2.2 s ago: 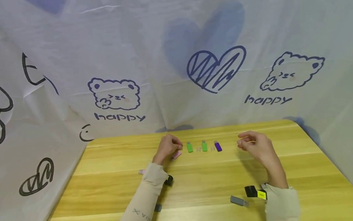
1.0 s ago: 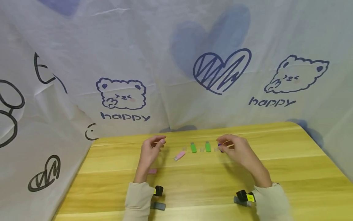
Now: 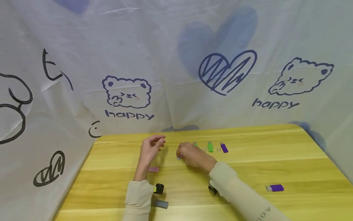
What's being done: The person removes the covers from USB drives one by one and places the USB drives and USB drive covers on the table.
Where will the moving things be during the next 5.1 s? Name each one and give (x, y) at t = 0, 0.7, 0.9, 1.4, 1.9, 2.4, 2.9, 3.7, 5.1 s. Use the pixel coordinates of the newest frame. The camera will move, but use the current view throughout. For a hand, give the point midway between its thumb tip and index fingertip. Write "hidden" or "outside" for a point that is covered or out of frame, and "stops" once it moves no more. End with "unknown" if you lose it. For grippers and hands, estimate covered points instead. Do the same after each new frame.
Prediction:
pink USB drive: (180, 157) (182, 154) (183, 149) (190, 142) (199, 138) (199, 137) (189, 141) (186, 143) (187, 144)
clear USB cap: (178, 158) (179, 155) (180, 150) (187, 140) (195, 136) (196, 134) (185, 138) (184, 140) (184, 142)
left hand: (164, 137) (166, 138) (166, 137) (168, 137) (170, 137) (175, 136) (181, 135) stops
right hand: (177, 155) (179, 153) (180, 149) (185, 140) (193, 136) (193, 134) (186, 139) (184, 141) (185, 142)

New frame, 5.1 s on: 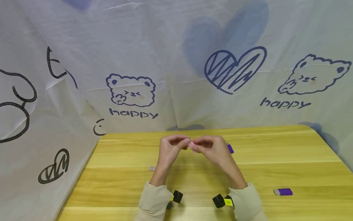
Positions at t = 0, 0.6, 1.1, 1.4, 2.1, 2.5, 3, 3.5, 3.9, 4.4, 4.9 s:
pink USB drive: (192, 145) (194, 147) (196, 149) (197, 145) (185, 145) stops
clear USB cap: (189, 142) (191, 143) (180, 139) (176, 137) (170, 136) (170, 136) (170, 136) (172, 138) (172, 142) (176, 147) (178, 149)
left hand: (188, 137) (189, 138) (179, 135) (175, 134) (168, 133) (168, 133) (168, 134) (170, 136) (171, 139) (174, 143) (177, 145)
right hand: (189, 143) (192, 144) (193, 146) (192, 141) (182, 139) (180, 140) (182, 142) (184, 141) (196, 142) (218, 140) (232, 136)

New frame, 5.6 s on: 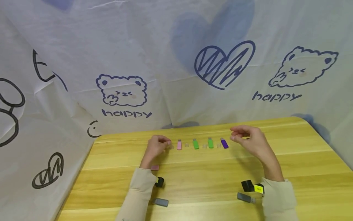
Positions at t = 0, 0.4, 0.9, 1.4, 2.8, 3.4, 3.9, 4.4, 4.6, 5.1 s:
purple USB drive: (275, 184) (275, 184) (275, 184) (275, 184) (268, 172) (242, 151) (231, 142) (211, 137) (207, 135) (202, 135)
clear USB cap: (268, 184) (268, 184) (268, 184) hidden (264, 172) (239, 151) (227, 142) (208, 136) (203, 133) (199, 131)
left hand: (170, 140) (167, 137) (164, 135) (163, 135) (162, 135) (163, 135) (166, 135) stops
right hand: (226, 132) (223, 135) (230, 144) (255, 172) (257, 171) (234, 149) (223, 140) (205, 136) (201, 133) (198, 130)

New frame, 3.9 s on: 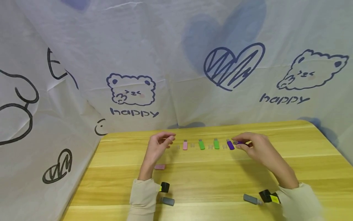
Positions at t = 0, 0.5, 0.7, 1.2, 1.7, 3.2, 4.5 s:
purple USB drive: (239, 143) (220, 138) (216, 135) (211, 135) (199, 139) (190, 145) (189, 145)
clear USB cap: (236, 142) (216, 136) (212, 133) (207, 131) (196, 136) (186, 140) (185, 140)
left hand: (173, 135) (174, 135) (174, 135) (175, 136) (180, 135) (184, 137) (184, 136)
right hand: (230, 141) (212, 137) (208, 133) (205, 131) (196, 137) (187, 141) (187, 142)

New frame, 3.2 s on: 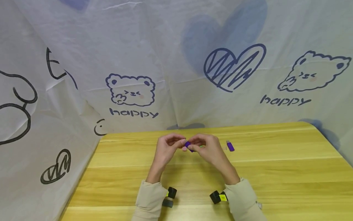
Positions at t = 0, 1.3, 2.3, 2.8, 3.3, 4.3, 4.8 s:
purple USB drive: (189, 146) (189, 147) (193, 146) (186, 152) (186, 159) stops
clear USB cap: (185, 142) (184, 142) (166, 138) (167, 141) (169, 144) (171, 147) (175, 152)
left hand: (183, 138) (183, 137) (166, 135) (166, 138) (169, 141) (171, 145) unknown
right hand: (186, 143) (186, 143) (189, 143) (184, 147) (184, 153) (184, 154) (189, 148)

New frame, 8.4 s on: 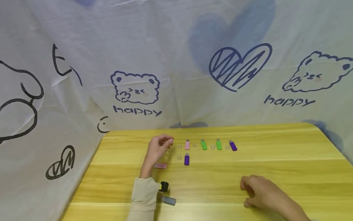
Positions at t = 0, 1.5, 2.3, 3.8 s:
gray USB drive: hidden (228, 167) (207, 142) (191, 144)
left hand: (172, 138) (174, 138) (178, 139) (186, 140)
right hand: (238, 194) (220, 165) (202, 141) (191, 143)

